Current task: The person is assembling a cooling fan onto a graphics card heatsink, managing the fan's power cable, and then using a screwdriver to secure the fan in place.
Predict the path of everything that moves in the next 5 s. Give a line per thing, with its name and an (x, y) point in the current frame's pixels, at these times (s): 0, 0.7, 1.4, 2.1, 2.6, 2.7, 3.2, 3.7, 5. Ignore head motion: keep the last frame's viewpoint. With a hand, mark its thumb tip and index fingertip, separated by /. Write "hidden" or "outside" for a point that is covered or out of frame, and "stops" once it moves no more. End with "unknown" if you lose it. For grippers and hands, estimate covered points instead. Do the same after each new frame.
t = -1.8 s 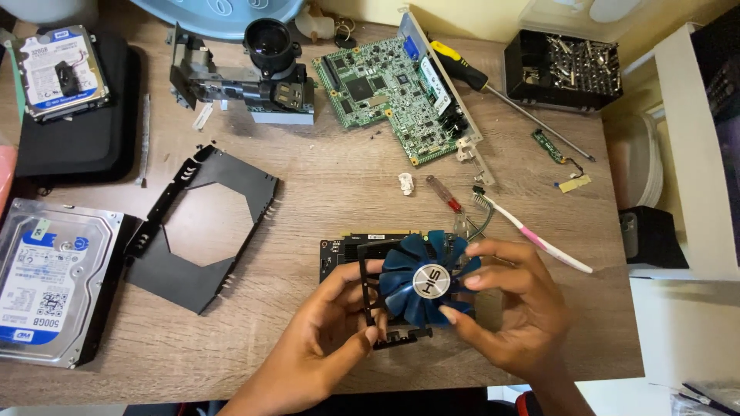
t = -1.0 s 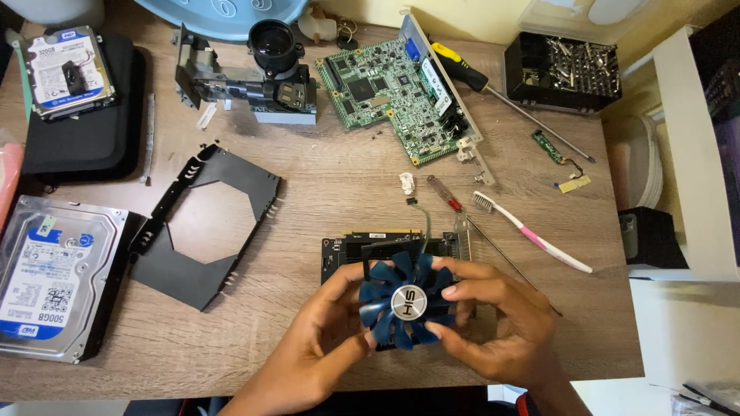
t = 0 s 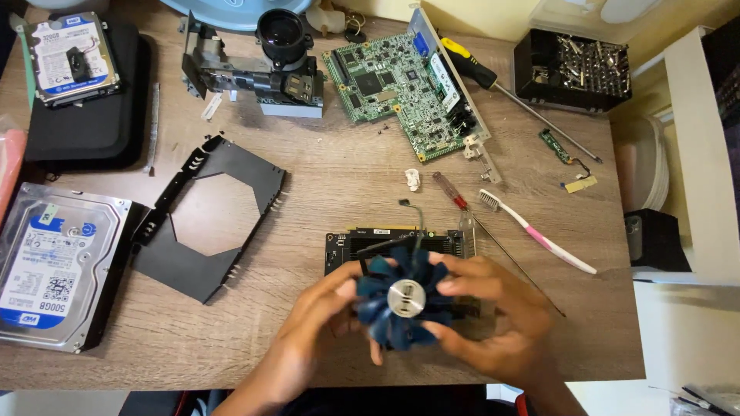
blue cooling fan: (406, 298) (392, 304) (423, 332) (411, 309) (408, 300) (406, 302) (402, 306) (403, 307) (402, 199)
black fan mounting bracket: (391, 289) (391, 290) (413, 309) (418, 309) (413, 302) (412, 304) (408, 308) (409, 308) (413, 201)
left hand: (353, 285)/(396, 268) (390, 312)/(397, 280) (389, 359)/(400, 329) (397, 345)/(406, 331) (395, 319)/(397, 273) (392, 321)/(399, 274) (391, 328)/(390, 283) (394, 326)/(393, 286) (388, 208)/(373, 205)
right hand: (427, 329)/(442, 289) (438, 333)/(424, 291) (454, 317)/(447, 282) (436, 316)/(439, 281) (431, 317)/(435, 276) (431, 320)/(431, 277) (428, 323)/(430, 276) (436, 303)/(421, 281) (420, 216)/(419, 188)

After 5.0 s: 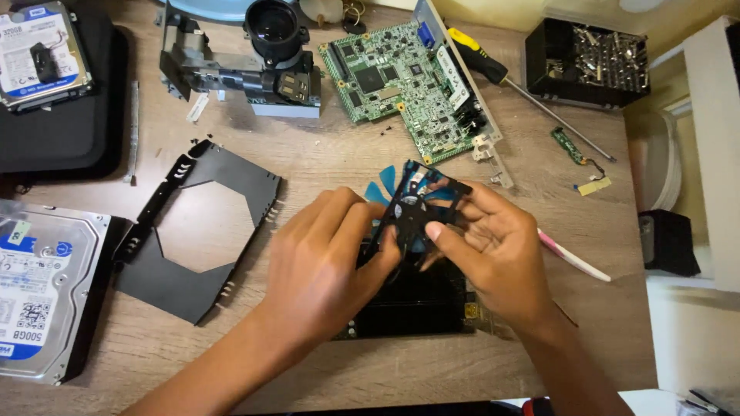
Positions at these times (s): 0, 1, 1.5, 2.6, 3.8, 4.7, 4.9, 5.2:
black fan mounting bracket: (419, 214) (419, 214) (413, 220) (410, 217) (408, 227) stops
left hand: (391, 222)/(375, 219) (387, 229)/(380, 226) (384, 230)/(373, 231) stops
right hand: (426, 228)/(425, 197) (427, 238)/(439, 182) (421, 239)/(431, 184) (419, 233)/(423, 220) (426, 238)/(416, 209) (419, 240)/(423, 210) (422, 240)/(424, 210) (422, 233)/(424, 203)

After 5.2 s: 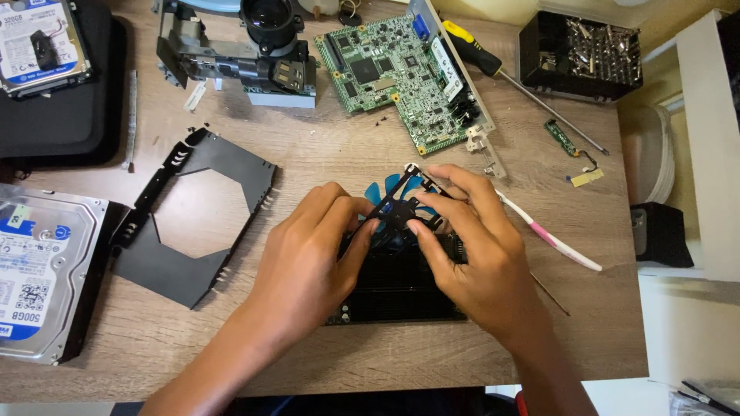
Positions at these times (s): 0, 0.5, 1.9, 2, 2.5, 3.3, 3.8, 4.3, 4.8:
left hand: (374, 223)/(367, 216) (375, 221)/(365, 212) (395, 223)/(384, 217) (392, 222)/(382, 217) (387, 223)/(380, 209) (384, 231)/(382, 220) (384, 230)/(384, 218) (383, 233)/(381, 225) (383, 235)/(384, 227)
right hand: (416, 221)/(417, 191) (414, 215)/(417, 196) (436, 197)/(434, 195) (436, 198)/(432, 198) (434, 200)/(434, 196) (431, 200)/(432, 196) (438, 201)/(432, 193) (434, 200)/(452, 178) (438, 200)/(439, 180)

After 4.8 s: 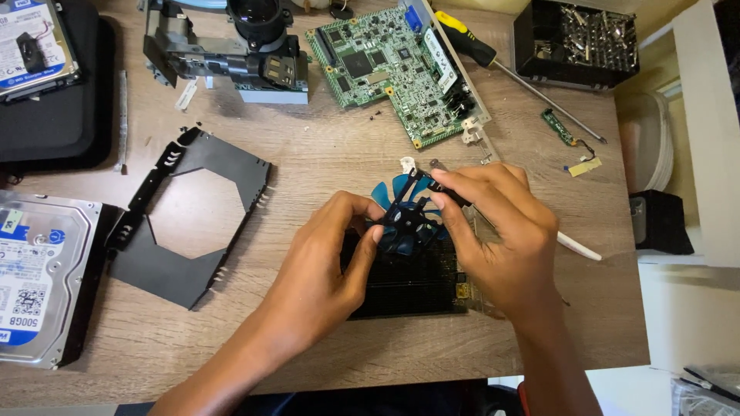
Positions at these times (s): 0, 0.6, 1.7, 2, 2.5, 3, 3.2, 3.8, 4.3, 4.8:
blue cooling fan: (408, 215) (408, 216) (411, 222) (418, 220) (399, 227) (392, 229) (382, 224) (325, 257) (368, 250) (368, 220)
black fan mounting bracket: (412, 217) (412, 218) (416, 223) (424, 221) (418, 226) (412, 226) (404, 221) (322, 263) (338, 230) (343, 198)
left hand: (380, 230)/(380, 223) (383, 233)/(381, 225) (387, 234)/(384, 229) (398, 246)/(390, 211) (417, 257)/(421, 239) (412, 252)/(423, 212) (394, 253)/(390, 247) (313, 256)/(318, 251) (348, 281)/(377, 246) (350, 229)/(360, 238)
right hand: (434, 194)/(434, 173) (435, 195)/(435, 170) (422, 219)/(438, 179) (431, 214)/(448, 178) (421, 235)/(436, 196) (438, 222)/(431, 193) (465, 207)/(452, 169) (424, 163)/(419, 151) (384, 116)/(381, 108) (430, 189)/(441, 209)

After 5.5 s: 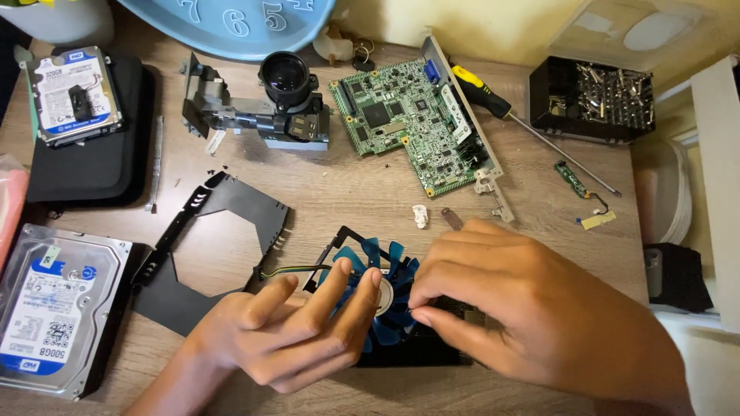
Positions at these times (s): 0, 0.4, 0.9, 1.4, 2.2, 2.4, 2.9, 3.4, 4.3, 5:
blue cooling fan: (377, 295) (378, 296) (379, 295) (380, 314) (373, 310) (370, 315) (373, 321) (379, 314) (340, 265) (397, 336)
black fan mounting bracket: (355, 270) (357, 271) (357, 270) (355, 282) (348, 279) (347, 284) (349, 292) (357, 285) (360, 293) (410, 365)
long red-handled screwdriver: (453, 220) (453, 220) (453, 220) (453, 220) (453, 220) (508, 276) (538, 314) (594, 384) (622, 278) (609, 297)
left hand: (344, 290)/(351, 308) (362, 308)/(359, 314) (367, 300)/(359, 317) (355, 320)/(365, 322) (364, 309)/(364, 317) (363, 306)/(363, 330) (306, 330)/(320, 341) (366, 311)/(363, 322) (320, 286)/(326, 268) (381, 351)/(396, 325)
right hand: (410, 317)/(423, 317) (395, 321)/(418, 320) (417, 301)/(418, 294) (440, 319)/(434, 313) (528, 298)/(532, 283) (501, 289)/(498, 263) (727, 338)/(686, 340) (636, 396)/(558, 400) (615, 276)/(619, 273) (594, 299)/(604, 293)

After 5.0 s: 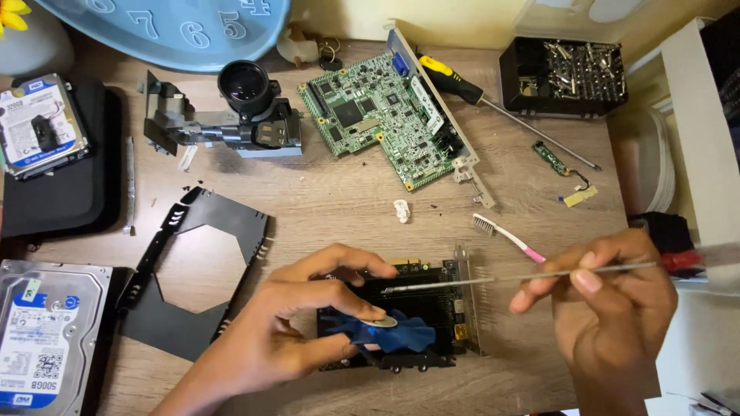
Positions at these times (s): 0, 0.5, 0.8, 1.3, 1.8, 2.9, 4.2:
blue cooling fan: (380, 330) (386, 325) (380, 312) (377, 306) (378, 282) (356, 249) (357, 263)
black fan mounting bracket: (395, 358) (404, 354) (398, 343) (397, 336) (396, 308) (354, 241) (353, 248)
long red-handled screwdriver: (555, 274) (548, 297) (537, 287) (517, 274) (503, 260) (532, 223) (523, 246)
left hand: (366, 347)/(379, 320) (370, 342)/(376, 320) (368, 330)/(380, 302) (359, 314)/(378, 297) (355, 282)/(370, 274) (353, 244)/(346, 254) (345, 266)/(353, 275)
right hand: (576, 275)/(584, 268) (585, 306)/(600, 303) (590, 300)/(604, 293) (578, 296)/(594, 289) (564, 282)/(588, 270) (580, 244)/(594, 229) (565, 272)/(584, 265)

